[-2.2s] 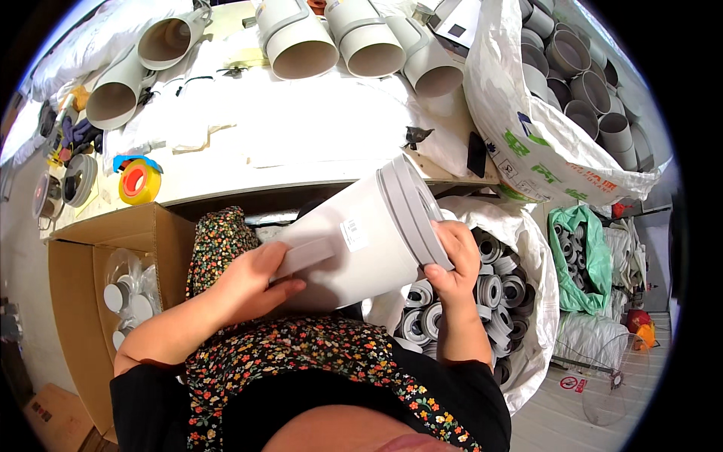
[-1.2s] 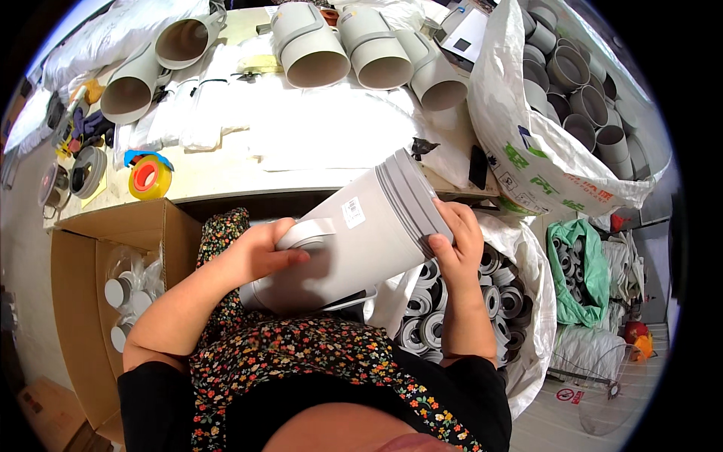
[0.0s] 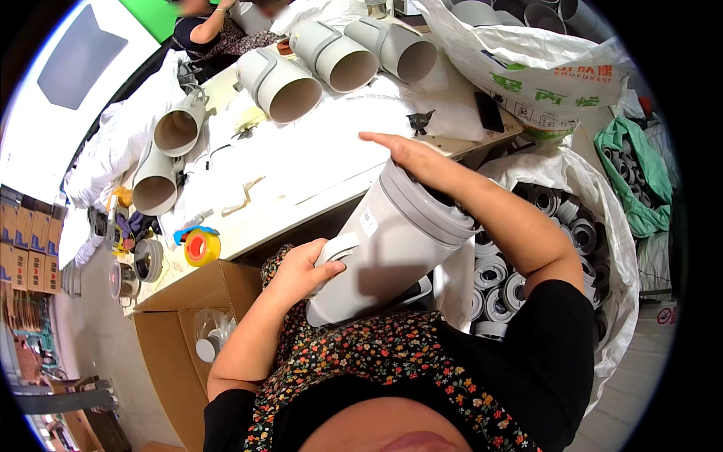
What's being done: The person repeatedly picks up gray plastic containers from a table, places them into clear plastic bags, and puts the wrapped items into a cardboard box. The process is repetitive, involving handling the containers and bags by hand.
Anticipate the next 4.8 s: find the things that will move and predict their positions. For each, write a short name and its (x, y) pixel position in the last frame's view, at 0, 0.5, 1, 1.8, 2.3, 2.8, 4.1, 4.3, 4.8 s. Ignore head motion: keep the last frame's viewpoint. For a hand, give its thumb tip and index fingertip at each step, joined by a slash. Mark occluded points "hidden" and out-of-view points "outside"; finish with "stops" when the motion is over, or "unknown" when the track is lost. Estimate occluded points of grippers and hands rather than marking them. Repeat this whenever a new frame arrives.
gray plastic container with handle: (378, 251) (366, 235) (375, 244) (337, 248) (329, 237) (322, 247) (326, 220) (340, 213) (241, 270)
gray round screw lid: (429, 201) (394, 165) (415, 187) (399, 179) (395, 199) (389, 198) (363, 163) (340, 136) (235, 184)
clear plastic bag: hidden hidden hidden hidden (322, 152) (317, 140) (330, 177) (340, 195) (254, 264)
left hand: (340, 263)/(333, 256) (316, 239)/(318, 235) (327, 257)/(327, 252) (268, 235)/(279, 228) (298, 237)/(321, 213) (295, 242)/(318, 213) (285, 205)/(293, 206) (288, 262)/(289, 259) (230, 259)/(220, 251)
right hand: (397, 129)/(373, 122) (456, 134)/(423, 123) (393, 144)/(382, 138) (454, 170)/(432, 192) (329, 148)/(322, 139) (336, 157)/(340, 156) (441, 216)/(430, 193) (388, 292)/(382, 284) (314, 301)/(292, 299)

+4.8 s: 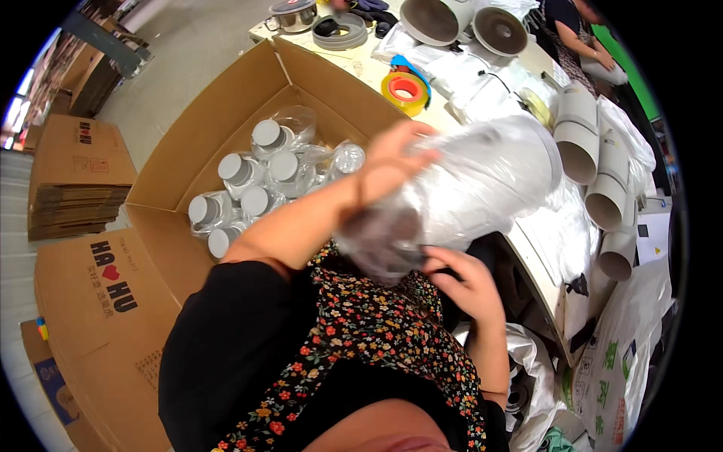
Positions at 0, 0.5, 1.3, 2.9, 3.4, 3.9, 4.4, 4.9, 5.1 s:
gray plastic container with handle: (458, 192) (291, 134) (313, 133) stops
clear plastic bag: (452, 194) (266, 152) (320, 130) hidden hidden hidden hidden (315, 145) (315, 145)
gray plastic container with handle: (577, 133) (577, 133) (581, 139) (489, 218) (485, 293) (476, 223) (471, 254) (513, 317) (502, 309)
gray round screw lid: hidden hidden hidden hidden (440, 408) (441, 407) (438, 407) (560, 342) (555, 335)
left hand: (439, 156)/(432, 133) (288, 142)/(290, 132) (360, 149)/(364, 145) (443, 143)/(453, 155) (469, 279)/(484, 243) (450, 209)/(466, 166) (445, 232)/(453, 199) (473, 288)/(494, 266) (472, 275)/(490, 256)
right hand: (436, 278)/(428, 252) (472, 263)/(471, 255) (594, 159)/(590, 152) (458, 348)/(474, 349) (417, 380)/(421, 383) (414, 399)/(423, 402) (439, 396)/(446, 398) (543, 381)/(569, 363) (543, 373)/(568, 352)

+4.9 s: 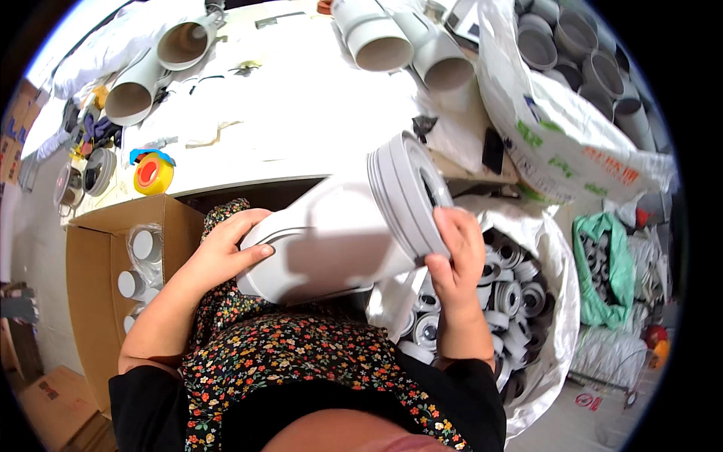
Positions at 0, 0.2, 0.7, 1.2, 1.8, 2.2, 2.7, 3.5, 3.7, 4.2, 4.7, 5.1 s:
gray plastic container with handle: (333, 235) (320, 239) (312, 233) (314, 219) (327, 229) (320, 227) (323, 227) (283, 177) (234, 208) (113, 295) (111, 278) (110, 280)
gray round screw lid: (413, 198) (401, 199) (398, 186) (373, 156) (402, 196) (399, 189) (401, 192) (311, 87) (253, 98) hidden hidden hidden
clear plastic bag: hidden hidden hidden hidden (315, 111) (296, 109) (328, 107) (287, 157) (232, 197) (121, 303) (118, 280) (123, 282)
open cardboard box: (127, 288) (127, 288) (127, 288) (127, 288) (127, 288) (127, 288) (127, 288) (127, 288) (127, 288) (127, 288) (127, 288) (95, 311)
left hand: (270, 254)/(274, 219) (265, 245)/(270, 214) (263, 246)/(268, 226) (268, 245)/(274, 219) (274, 197)/(300, 183) (273, 188)/(292, 180) (295, 110)/(296, 118) (262, 252)/(248, 221) (263, 223)/(254, 196) (87, 305)/(83, 301) (138, 250)/(138, 247) (171, 290)/(167, 293)
right hand: (422, 253)/(435, 206) (409, 248)/(416, 200) (401, 231)/(404, 185) (367, 174)/(373, 138) (370, 108)/(367, 97) (327, 142)/(324, 152) (351, 130)/(350, 136) (304, 291)/(304, 286) (262, 304)/(261, 300) (263, 263)/(261, 259) (301, 234)/(301, 233) (232, 202)/(234, 203)

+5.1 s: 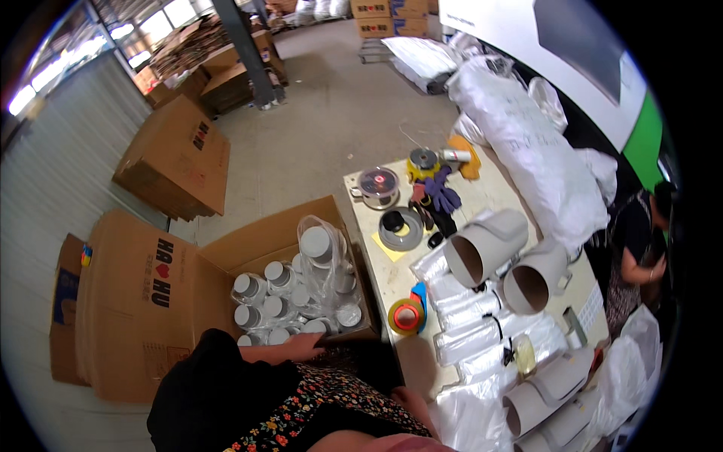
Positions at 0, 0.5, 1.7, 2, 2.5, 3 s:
gray plastic container with handle: (321, 251) (321, 251) (321, 239) (334, 240) (335, 232) (336, 244)
clear plastic bag: (323, 262) (323, 262) (333, 253) (341, 251) (343, 243) (343, 254)
open cardboard box: (288, 282) (247, 269) (282, 291) (286, 294) (287, 307) (289, 306)
left hand: (324, 349)/(322, 338) (287, 334)/(289, 334) (193, 291)/(189, 292) (192, 291)/(188, 292) stops
right hand: (393, 397)/(395, 393) (319, 327)/(321, 309) (309, 232)/(314, 219) (321, 217)/(328, 214) (322, 209)/(330, 208) (319, 230)/(328, 228)

